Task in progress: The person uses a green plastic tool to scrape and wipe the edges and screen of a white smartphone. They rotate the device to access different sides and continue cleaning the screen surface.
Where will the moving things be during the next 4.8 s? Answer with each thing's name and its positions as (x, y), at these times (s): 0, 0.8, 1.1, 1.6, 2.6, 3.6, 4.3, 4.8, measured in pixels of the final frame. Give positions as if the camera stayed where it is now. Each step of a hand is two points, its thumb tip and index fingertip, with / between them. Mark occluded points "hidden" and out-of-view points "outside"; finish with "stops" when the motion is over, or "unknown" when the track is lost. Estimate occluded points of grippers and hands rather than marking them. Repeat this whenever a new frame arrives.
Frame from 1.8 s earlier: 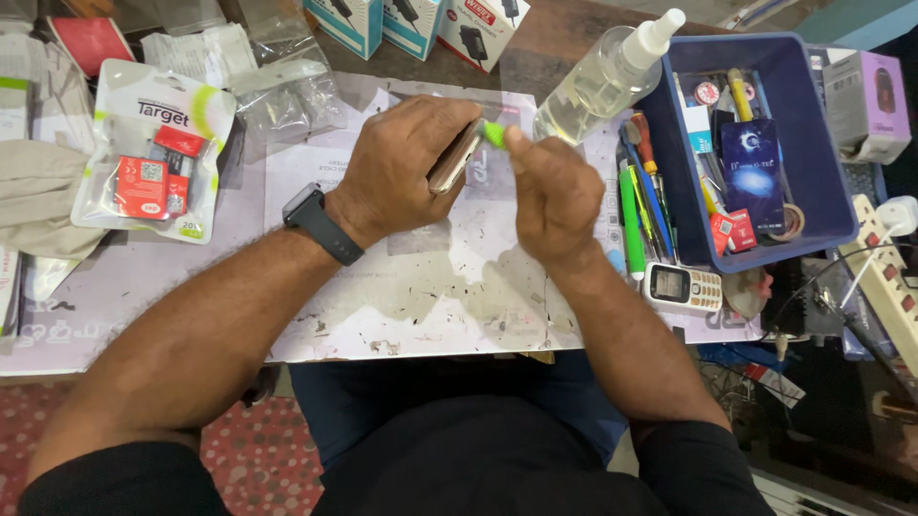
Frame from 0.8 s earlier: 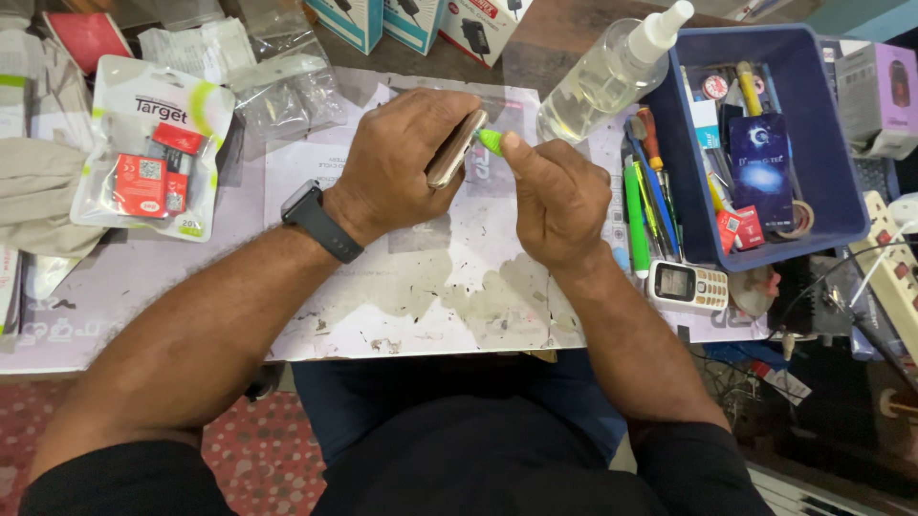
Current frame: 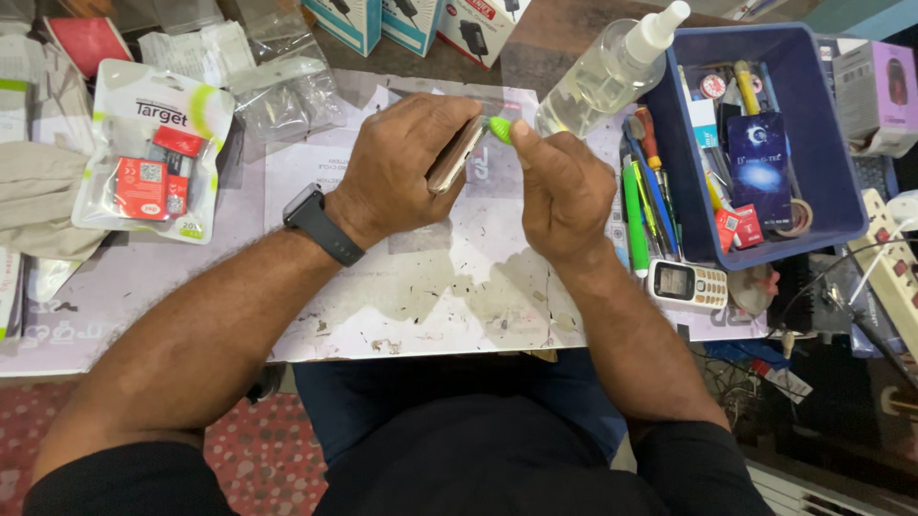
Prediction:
white smartphone: (456, 155) (459, 157) (461, 154) (458, 157) (454, 151) (444, 182) (433, 200) (445, 195)
green plastic brush tool: (501, 129) (494, 143) (492, 142) (484, 149) (478, 156) (417, 206) (419, 189) (462, 136)
left hand: (467, 150)/(475, 103) (471, 147)/(480, 106) (472, 145)/(480, 107) (469, 149)/(476, 106) (464, 148)/(471, 103) (434, 87)/(477, 109) (427, 90)/(486, 150) (418, 71)/(502, 154)
right hand: (520, 150)/(520, 123) (513, 162)/(509, 138) (515, 161)/(510, 139) (517, 162)/(503, 139) (504, 168)/(494, 147) (460, 205)/(432, 196) (436, 201)/(409, 183) (478, 177)/(472, 140)

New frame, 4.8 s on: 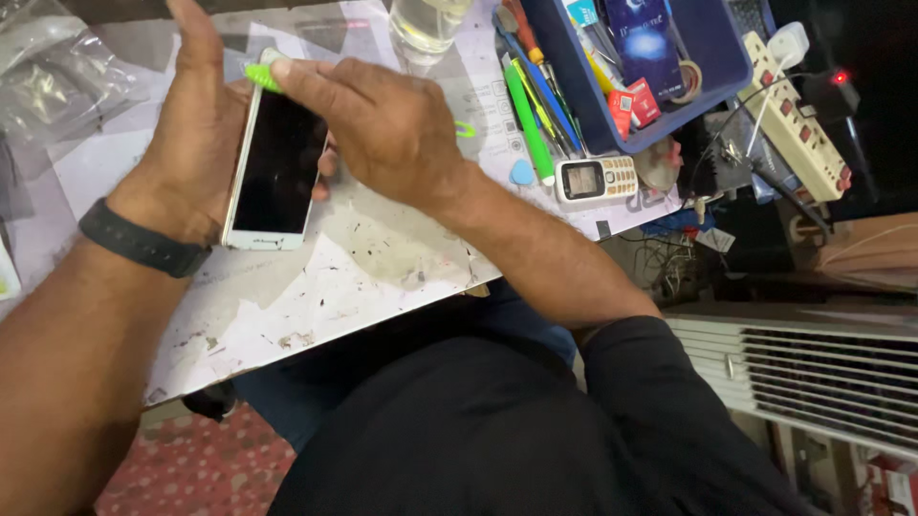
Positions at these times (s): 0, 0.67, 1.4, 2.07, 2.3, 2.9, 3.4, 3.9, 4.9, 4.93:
white smartphone: (280, 155) (274, 158) (281, 148) (266, 168) (270, 174) (266, 106) (281, 104) stops
green plastic brush tool: (262, 76) (244, 166) (235, 237) (250, 126) (256, 112) (325, 32) (298, 90) stops
left hand: outside/(339, 90) (240, 39)/(317, 92) (232, 29)/(325, 84) (181, 16)/(326, 114) (198, 25)/(328, 127) (325, 141)/(317, 33) (283, 115)/(288, 24) (282, 111)/(284, 21) (284, 120)/(284, 29) (284, 118)/(284, 28)
right hand: (310, 124)/(270, 79) (278, 180)/(232, 174) (287, 204)/(239, 223) (311, 111)/(264, 93) (315, 117)/(268, 94) (362, 61)/(334, 22) (338, 100)/(310, 77) stops

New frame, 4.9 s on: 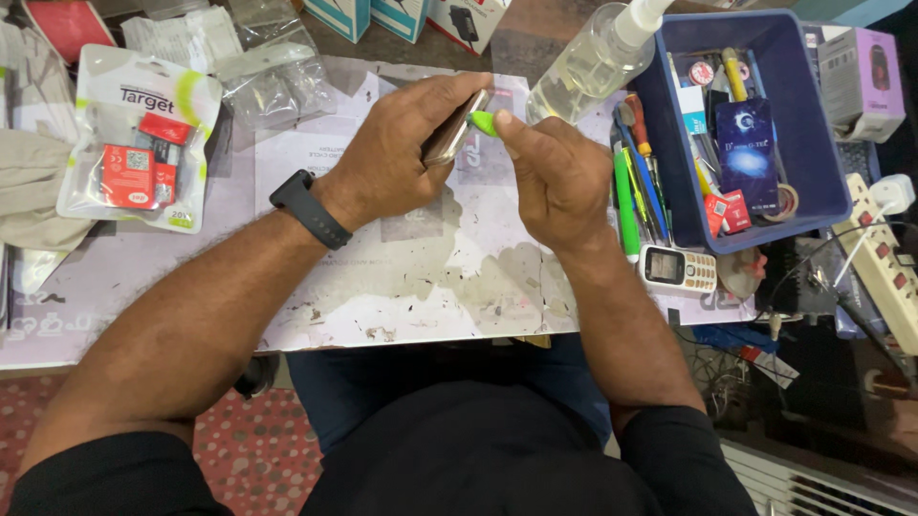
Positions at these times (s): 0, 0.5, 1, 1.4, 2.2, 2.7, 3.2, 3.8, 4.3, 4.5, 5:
green plastic brush tool: (485, 123) (487, 123) (483, 121) (478, 127) (457, 155) (485, 123) (485, 119) (481, 124) (507, 94) stops
right hand: (506, 141)/(498, 118) (510, 138)/(504, 114) (506, 136)/(499, 112) (503, 141)/(494, 119) (491, 161)/(474, 143) (506, 138)/(500, 116) (506, 136)/(500, 110) (505, 139)/(498, 114) (523, 117)/(524, 89) stops

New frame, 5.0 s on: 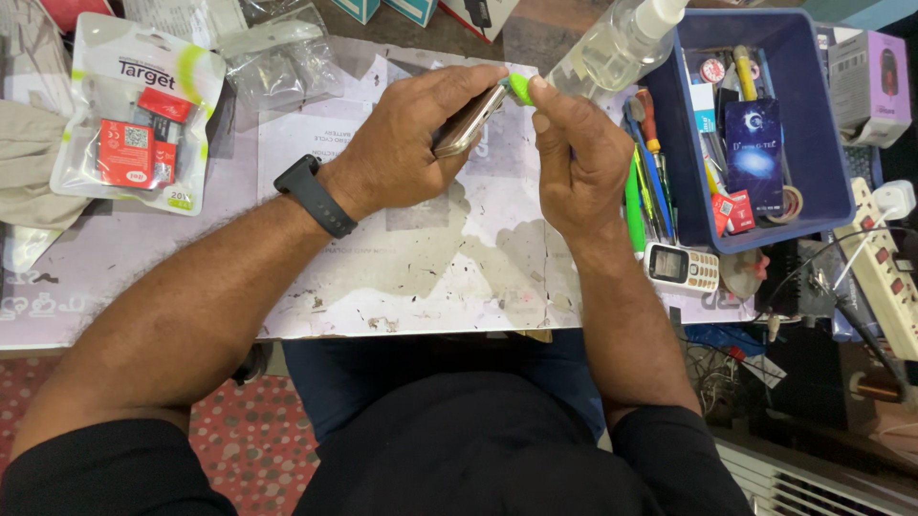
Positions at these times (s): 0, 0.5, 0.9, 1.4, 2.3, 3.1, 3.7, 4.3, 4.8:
green plastic brush tool: (521, 89) (522, 90) (520, 92) (497, 121) (500, 118) (501, 122) (502, 117) (491, 119) (490, 119)
right hand: (535, 114)/(538, 85) (533, 115)/(538, 88) (536, 115)/(539, 86) (519, 138)/(518, 114) (520, 135)/(515, 110) (516, 138)/(515, 112) (525, 136)/(518, 111) (517, 139)/(511, 112) (508, 140)/(507, 114)

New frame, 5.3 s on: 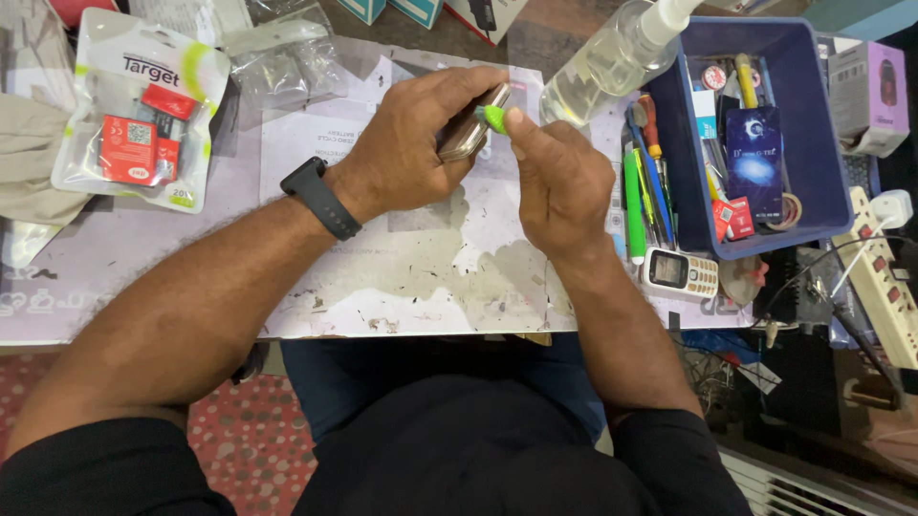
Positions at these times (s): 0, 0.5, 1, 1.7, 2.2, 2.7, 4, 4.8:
green plastic brush tool: (495, 118) (527, 95) (503, 121) stops
right hand: (516, 143)/(515, 115) (546, 119)/(545, 90) (521, 137)/(518, 113) (526, 136)/(522, 109) (525, 136)/(521, 111) (525, 138)/(526, 111) (524, 144)/(525, 119) (519, 144)/(522, 115)

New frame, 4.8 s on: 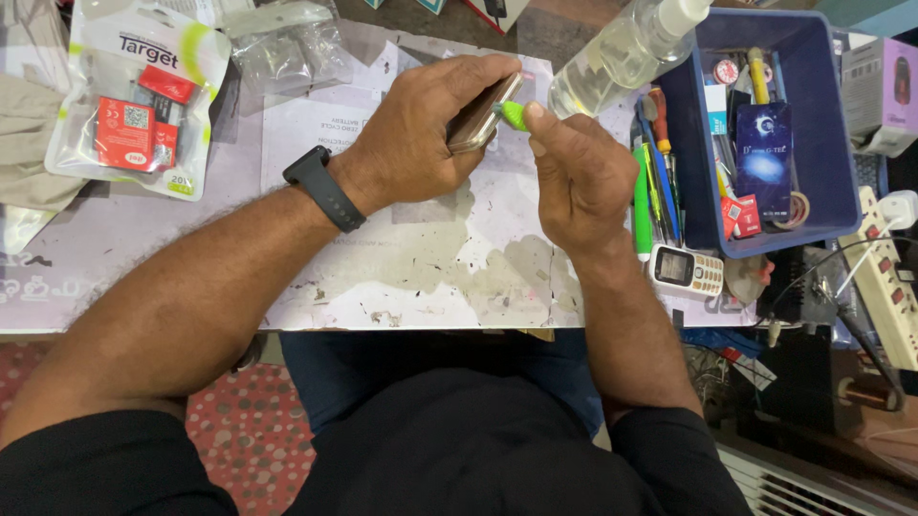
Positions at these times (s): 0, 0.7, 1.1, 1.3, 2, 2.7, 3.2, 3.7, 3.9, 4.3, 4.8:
green plastic brush tool: (514, 115) (514, 116) (514, 117) (515, 115) (515, 116) (515, 116) (522, 112) (521, 116) (520, 115) (516, 116) (544, 98)
right hand: (529, 136)/(534, 106) (528, 137)/(533, 107) (527, 137)/(533, 108) (528, 138)/(534, 109) (527, 138)/(534, 107) (528, 138)/(535, 107) (536, 134)/(540, 107) (539, 134)/(540, 108) (538, 133)/(538, 108) (536, 135)/(535, 106) (555, 121)/(559, 92)

